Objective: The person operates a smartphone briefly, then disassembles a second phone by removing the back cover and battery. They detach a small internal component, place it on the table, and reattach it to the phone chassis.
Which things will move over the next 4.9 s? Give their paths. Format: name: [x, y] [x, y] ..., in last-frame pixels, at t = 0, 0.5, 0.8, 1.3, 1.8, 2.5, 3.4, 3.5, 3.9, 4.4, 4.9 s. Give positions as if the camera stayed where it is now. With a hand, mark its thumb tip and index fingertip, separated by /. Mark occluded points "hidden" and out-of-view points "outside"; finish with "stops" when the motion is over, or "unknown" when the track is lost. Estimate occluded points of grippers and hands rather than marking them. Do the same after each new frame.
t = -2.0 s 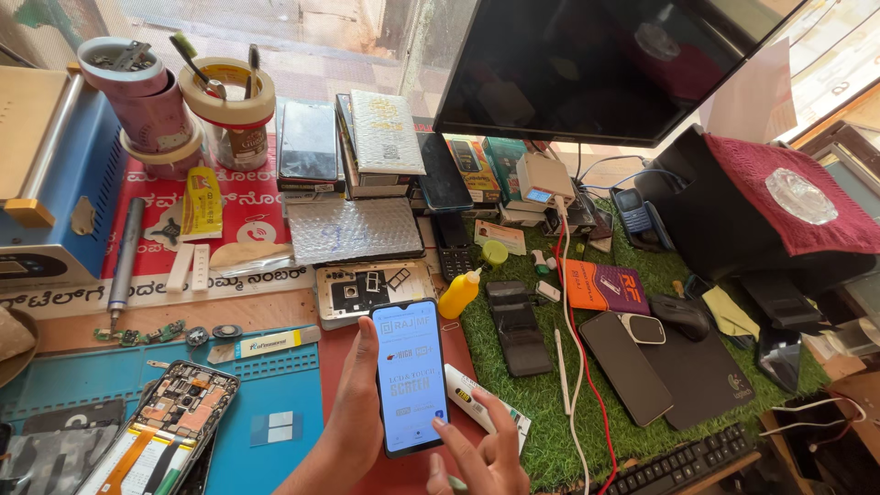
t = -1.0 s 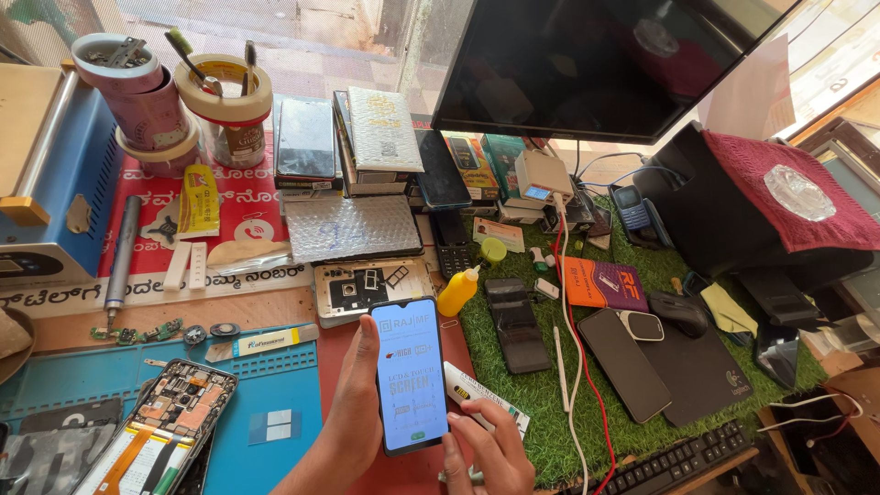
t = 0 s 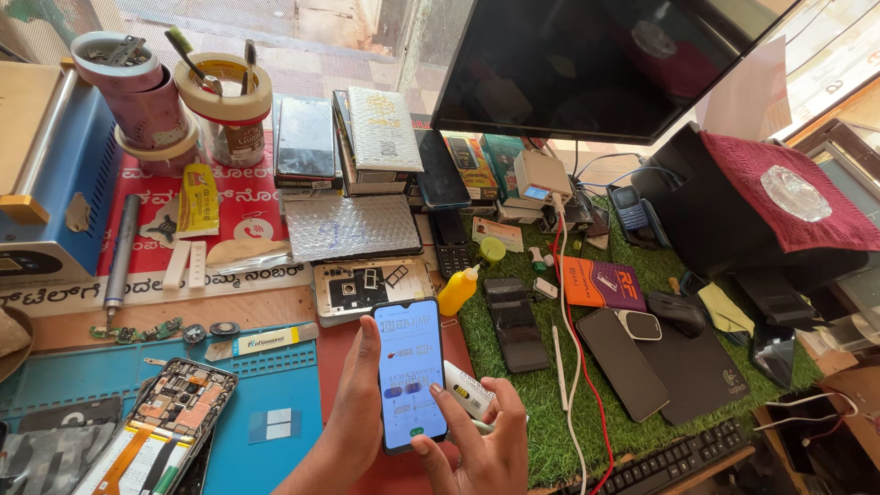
smartphone with exposed back: [410, 374] [410, 374] [409, 373] [409, 372] [408, 371] [406, 370] [405, 369] [405, 369] [404, 370] [413, 383] [422, 404]
pale green cleaning cloth: [481, 428] [468, 429] [472, 429] [470, 426] [460, 433] [465, 432] [464, 432] [465, 437] [470, 441] [459, 471] [470, 459]
left hand: [362, 325]/[410, 327] [358, 320]/[412, 321] [360, 320]/[414, 321] [359, 319]/[411, 320] [359, 320]/[411, 322] [359, 316]/[408, 316] [357, 316]/[407, 315] [358, 316]/[405, 315] [357, 315]/[405, 314] [415, 343]/[415, 319] [442, 405]/[438, 342]
right hand: [419, 436]/[442, 391] [407, 455]/[427, 401] [413, 455]/[438, 400] [416, 460]/[437, 406] [397, 475]/[416, 419] [416, 465]/[429, 419] [419, 467]/[432, 433] [415, 467]/[431, 437] [409, 475]/[435, 421] [464, 418]/[462, 388] [462, 396]/[455, 387]

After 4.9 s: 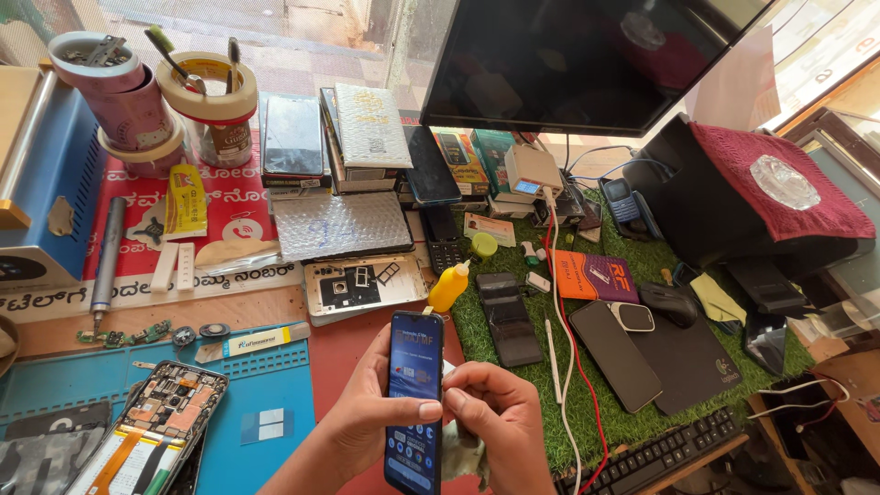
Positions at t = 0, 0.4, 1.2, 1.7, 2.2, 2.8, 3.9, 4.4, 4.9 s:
left hand: [434, 404]/[429, 341] [435, 409]/[427, 343] [436, 408]/[428, 336] [436, 411]/[426, 335] [427, 395]/[417, 318] [435, 409]/[424, 334] stops
right hand: [455, 394]/[448, 385] [453, 397]/[448, 385] [453, 396]/[447, 388] [455, 398]/[450, 390] [484, 394]/[472, 385] [457, 399]/[449, 396] stops

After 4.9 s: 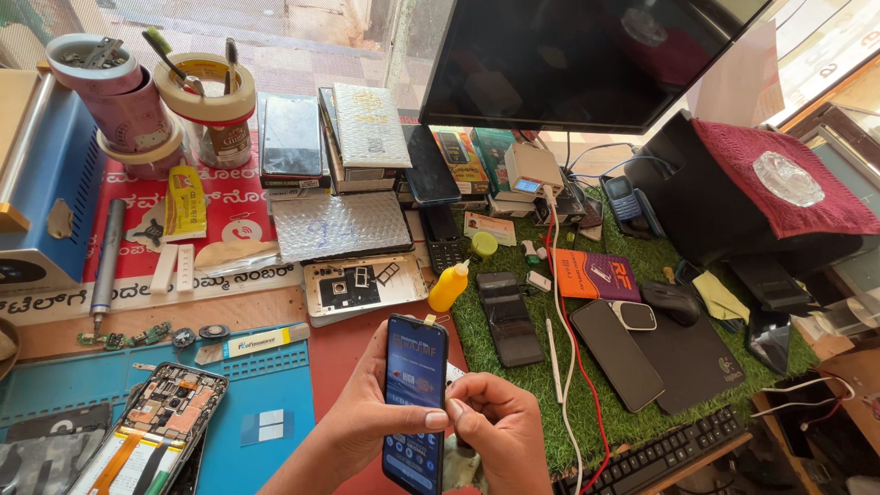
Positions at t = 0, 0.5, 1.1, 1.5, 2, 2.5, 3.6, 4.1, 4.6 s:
left hand: [436, 418]/[426, 335] [435, 417]/[425, 337] [438, 420]/[426, 339] [437, 420]/[425, 339] [438, 422]/[426, 339] [438, 419]/[425, 337] [438, 418]/[425, 336] [437, 416]/[426, 338] [412, 354]/[423, 347]

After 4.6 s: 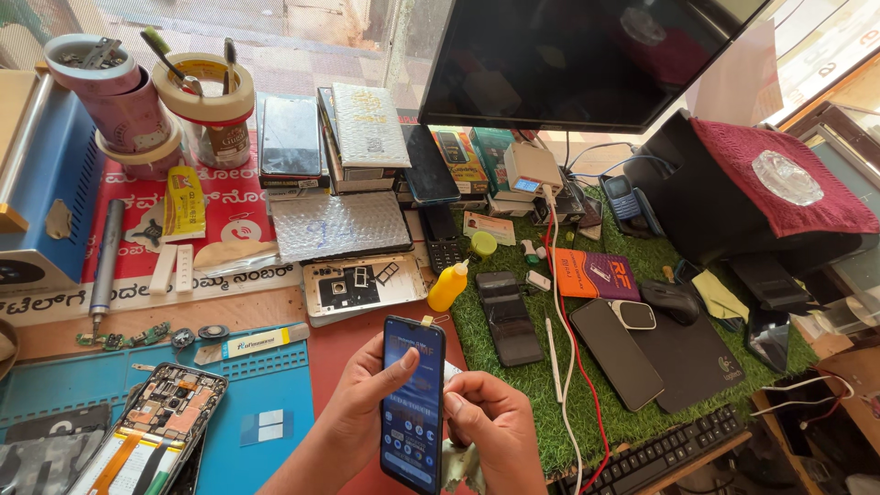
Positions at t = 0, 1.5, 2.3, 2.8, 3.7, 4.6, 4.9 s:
smartphone with exposed back: [413, 404] [411, 405] [394, 396] [367, 389] [351, 389] [339, 390] [339, 386]
pale green cleaning cloth: [461, 466] [459, 467] [517, 437] [504, 336] stops
white glue tube: [458, 376] [458, 376] [458, 376] [458, 376] [536, 391] [533, 398] [533, 398]
left hand: [412, 353]/[423, 346] [410, 354]/[420, 347] [366, 343]/[394, 335] [342, 332]/[383, 314] [318, 323]/[375, 305] [300, 326]/[367, 297] [300, 317]/[376, 282]
right hand: [453, 398]/[447, 394] [453, 404]/[447, 393] [538, 376]/[525, 372] [536, 346]/[534, 334] [468, 409]/[485, 380] [349, 461]/[354, 403] [383, 453]/[394, 406]

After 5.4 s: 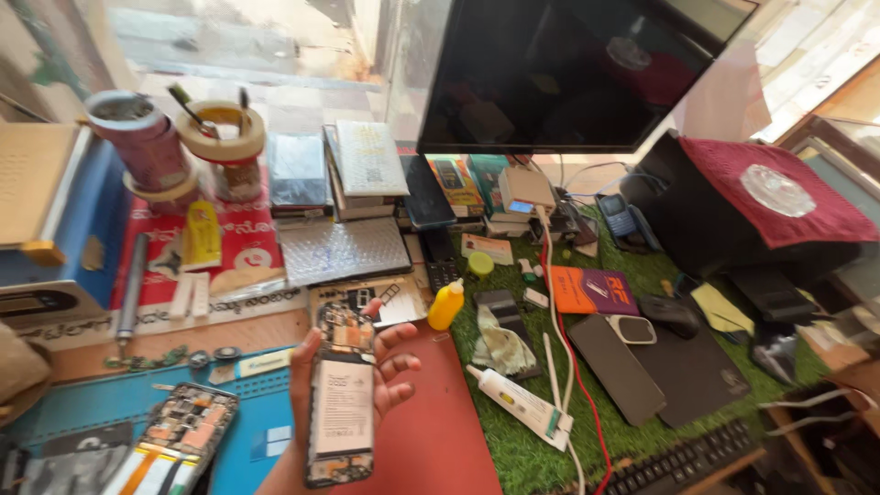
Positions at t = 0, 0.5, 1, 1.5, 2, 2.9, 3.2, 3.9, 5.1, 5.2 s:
smartphone with exposed back: [342, 393] [397, 416] [401, 443] [393, 449] [389, 449] [396, 448] [389, 455] stops
bubble wrap pouch: [345, 252] [345, 252] [345, 252] [345, 252] [345, 252] [345, 252] [345, 252] [336, 240] [391, 443] [391, 444]
left hand: [312, 332]/[380, 301] [374, 381]/[378, 308] [375, 451]/[322, 361] [372, 485]/[340, 370] [371, 480]/[341, 386] [371, 482]/[357, 384] [367, 483]/[362, 375] [309, 264]/[266, 233] [335, 483]/[328, 396] [336, 488]/[327, 410]
right hand: [411, 466]/[433, 418] [404, 473]/[417, 398] [426, 474]/[436, 392] [430, 470]/[423, 395] [432, 471]/[416, 403] [428, 471]/[433, 406] [409, 479]/[408, 394] [414, 475]/[402, 399] stops

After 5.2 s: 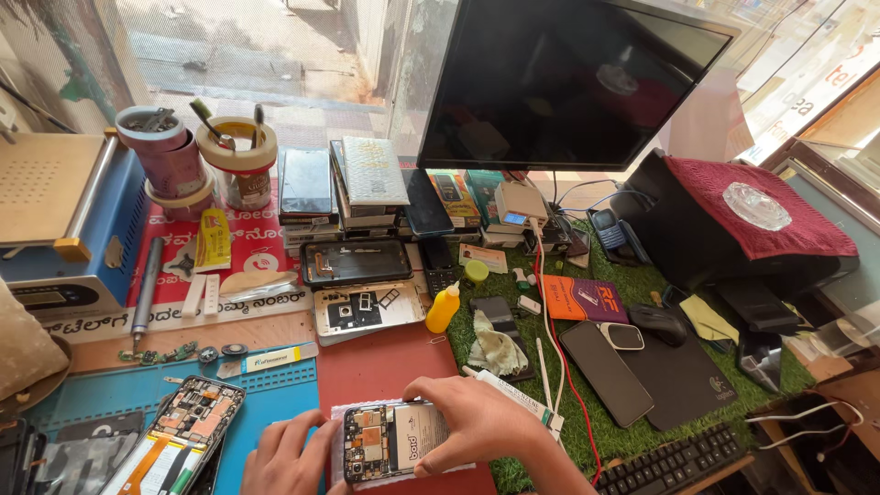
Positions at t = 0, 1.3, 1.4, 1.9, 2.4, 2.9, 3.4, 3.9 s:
smartphone with exposed back: [401, 440] [589, 460] stops
bubble wrap pouch: [396, 443] [587, 460] stops
small black phone component: hidden [338, 319] [338, 319] [338, 319] [344, 299] [383, 428] [498, 412] [460, 407]
left hand: [341, 490]/[333, 413] [327, 419]/[275, 369] [334, 415]/[272, 359] [358, 409]/[300, 357] [357, 413]/[298, 365] [235, 452]/[151, 426] [425, 481]/[406, 429] [435, 459]/[433, 393]
right hand: [422, 473]/[411, 397] [450, 474]/[461, 439] [437, 458]/[443, 435] [362, 320]/[368, 308] [357, 330]/[369, 308] [396, 480]/[387, 443] [514, 441]/[521, 424] [477, 437]/[477, 431]

